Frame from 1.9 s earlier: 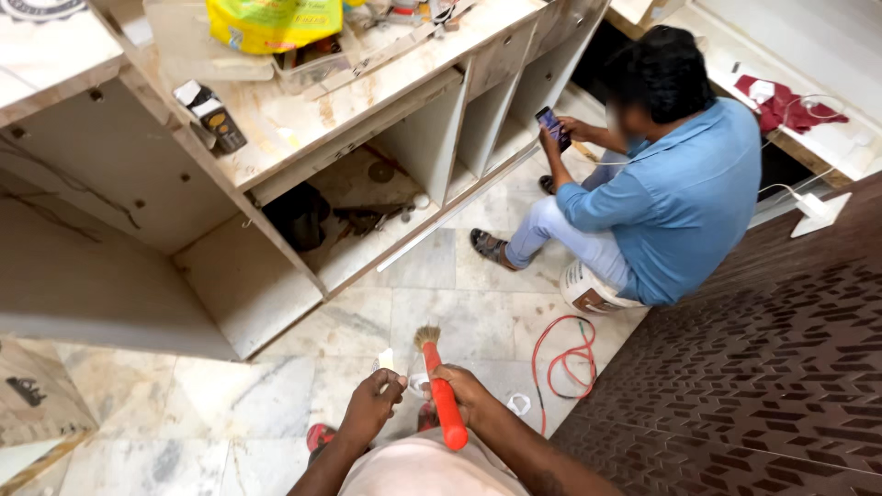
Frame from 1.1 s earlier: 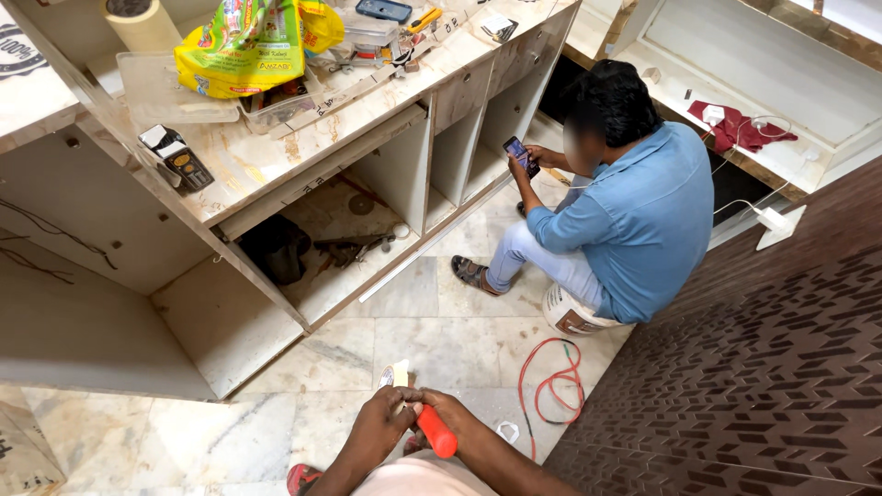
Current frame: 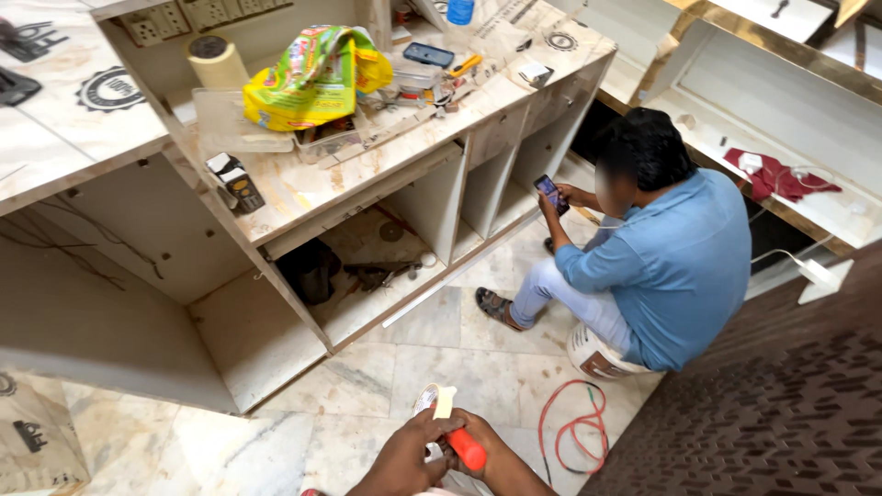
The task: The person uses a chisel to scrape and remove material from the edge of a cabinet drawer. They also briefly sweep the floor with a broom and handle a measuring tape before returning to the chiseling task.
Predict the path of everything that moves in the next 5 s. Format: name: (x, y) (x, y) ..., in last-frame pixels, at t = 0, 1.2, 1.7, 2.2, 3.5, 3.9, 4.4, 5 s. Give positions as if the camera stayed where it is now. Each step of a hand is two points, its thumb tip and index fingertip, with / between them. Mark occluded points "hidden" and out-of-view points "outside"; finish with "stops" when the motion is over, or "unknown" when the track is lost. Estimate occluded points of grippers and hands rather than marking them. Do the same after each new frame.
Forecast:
red-handled grass broom: (460, 441) (397, 318) (377, 270) (405, 233) (528, 195) (575, 136) (575, 123) (537, 201)
thin masking tape roll: (437, 401) (387, 284) (383, 239) (398, 209) (535, 145) (542, 127) (528, 199) (518, 207)
left hand: (449, 462)/(463, 422) (409, 330)/(401, 308) (402, 274)/(387, 274) (429, 235)/(421, 232) (565, 177)/(553, 164) (574, 167)/(565, 141) (514, 175)/(531, 197) (541, 206)/(533, 212)
right hand: (451, 414)/(438, 421) (408, 354)/(407, 351) (408, 284)/(410, 293) (445, 233)/(445, 234) (528, 198)/(518, 215) (565, 133)/(565, 136) (560, 131)/(570, 128) (517, 204)/(518, 208)

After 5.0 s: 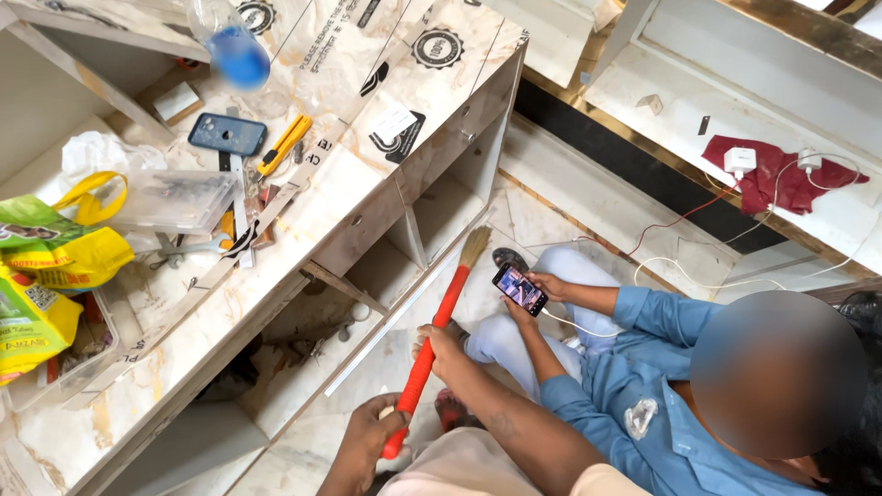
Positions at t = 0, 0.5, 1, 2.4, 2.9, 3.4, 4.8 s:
red-handled grass broom: (444, 311) (483, 259) (454, 310) (357, 426) outside outside outside
thin masking tape roll: (381, 403) (384, 389) (316, 428) outside outside outside outside
left hand: (404, 417)/(406, 402) (400, 386)/(402, 377) (330, 437)/(341, 437) outside outside outside outside
right hand: (415, 326)/(419, 328) (436, 308)/(448, 301) (419, 321)/(420, 325) outside outside outside outside

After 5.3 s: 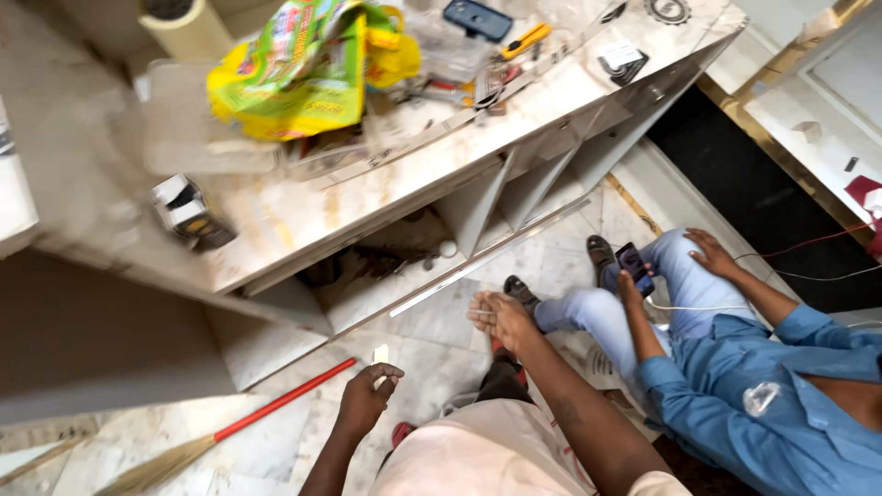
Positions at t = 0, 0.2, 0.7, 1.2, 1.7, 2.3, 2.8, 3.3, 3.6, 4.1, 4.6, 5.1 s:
thin masking tape roll: (380, 360) (415, 308) (493, 202) (497, 195) (505, 203) (489, 210) (448, 125) (405, 107) (403, 109) (417, 276) (427, 243) (440, 201)
long printed laminate edge strip: (531, 76) (531, 76) (531, 76) (531, 76) (531, 76) (531, 76) (531, 76) (531, 76) (515, 84) (552, 189) (620, 150) (479, 204)
left hand: (396, 379)/(400, 377) (432, 324)/(433, 325) (510, 213)/(512, 220) (514, 205)/(514, 213) (523, 220)/(520, 221) (511, 227)/(508, 229) (488, 152)/(480, 137) (442, 141)/(433, 113) (435, 140)/(430, 132) (446, 301)/(436, 293) (379, 387)/(373, 386) (470, 235)/(463, 209)
right hand: (486, 292)/(475, 297) (519, 234)/(504, 238) (543, 161)/(520, 166) (541, 158)/(517, 164) (538, 164)/(524, 173) (575, 157)/(560, 165) (521, 212)/(527, 210) (534, 254)/(537, 253) (531, 256)/(531, 259) (596, 142)/(566, 142) (576, 189)/(574, 187) (513, 278)/(505, 280)

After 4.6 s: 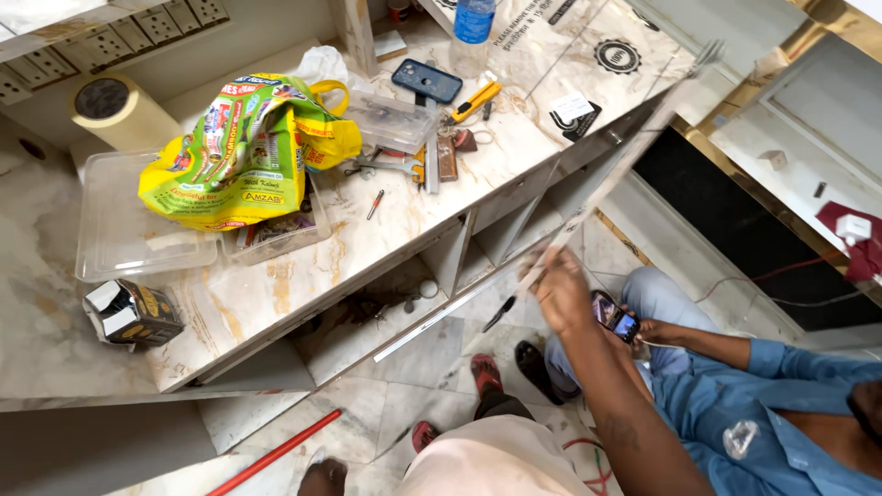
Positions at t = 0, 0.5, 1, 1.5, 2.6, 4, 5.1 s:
thin masking tape roll: (387, 323) (394, 288) (380, 285) (255, 300) (243, 294) hidden hidden
long printed laminate edge strip: (595, 200) (456, 255) (444, 287) (453, 256) (528, 215) (472, 216) (461, 244)
left hand: (354, 456)/(348, 454) (426, 323)/(420, 293) (413, 316)/(408, 313) (290, 322)/(263, 292) (419, 267)/(412, 264) (438, 230)/(456, 218) (474, 226)/(466, 222)
right hand: (546, 253)/(543, 250) (486, 343)/(478, 344) (475, 370)/(466, 370) (471, 361)/(464, 364) (522, 271)/(522, 264) (462, 264)/(475, 246) (465, 258)/(483, 243)

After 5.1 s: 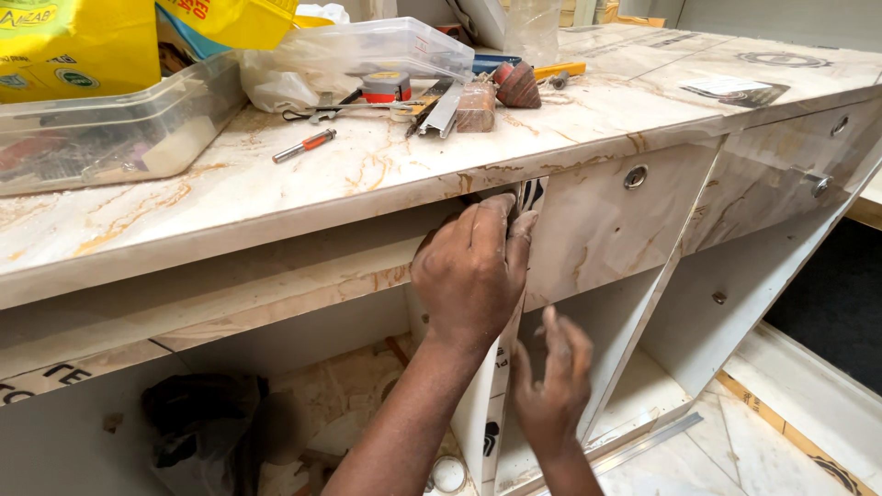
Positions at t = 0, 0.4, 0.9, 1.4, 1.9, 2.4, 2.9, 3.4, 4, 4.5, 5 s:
long printed laminate edge strip: (506, 344) (503, 371) (497, 371) (494, 365) (492, 367) (491, 362) (491, 366) (490, 368) (485, 368) (481, 383) (486, 400)
left hand: (527, 220)/(507, 203) (520, 213)/(503, 203) (514, 210)/(501, 212) (512, 210)/(496, 223) (508, 211)/(493, 217) (516, 225)/(530, 175) (510, 222)/(523, 176) (505, 226)/(511, 183) (502, 230)/(512, 199) (500, 232)/(500, 220) (491, 231)/(495, 200)
right hand: (508, 344)/(548, 309) (507, 269)/(531, 230) (506, 269)/(528, 232) (501, 261)/(530, 221) (502, 265)/(527, 216) (503, 268)/(547, 220) (509, 262)/(542, 219) (510, 261)/(539, 222) (506, 269)/(537, 227) (508, 304)/(533, 258) (491, 349)/(524, 320)

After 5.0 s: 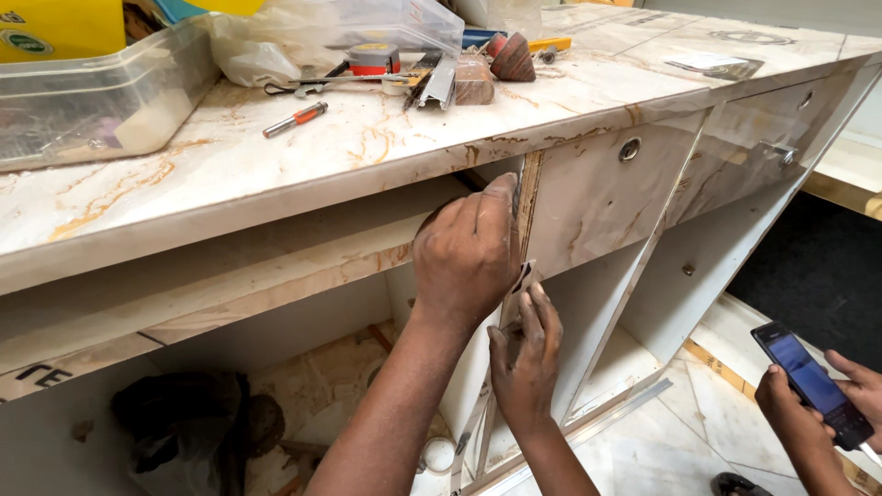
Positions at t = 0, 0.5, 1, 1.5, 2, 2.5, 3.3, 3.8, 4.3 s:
long printed laminate edge strip: (491, 379) (489, 405) (502, 420) (509, 444) (553, 390) (489, 363) (333, 298) (223, 291) (180, 89)
plastic water bottle with blue label: (515, 14) (515, 14) (515, 14) (515, 14) (515, 14) (515, 14) (515, 14) outside outside
left hand: (499, 206)/(505, 174) (508, 210)/(512, 186) (532, 228)/(517, 196) (527, 254)/(520, 188) (526, 422)/(503, 339) outside (382, 322)/(356, 251) outside/(141, 404) outside
right hand: (491, 329)/(526, 297) (488, 364)/(516, 333) (494, 433)/(518, 400) (498, 477)/(532, 441) (564, 337)/(575, 316) (459, 109)/(472, 78) (427, 73)/(415, 36) (272, 113)/(235, 23) (388, 39)/outside

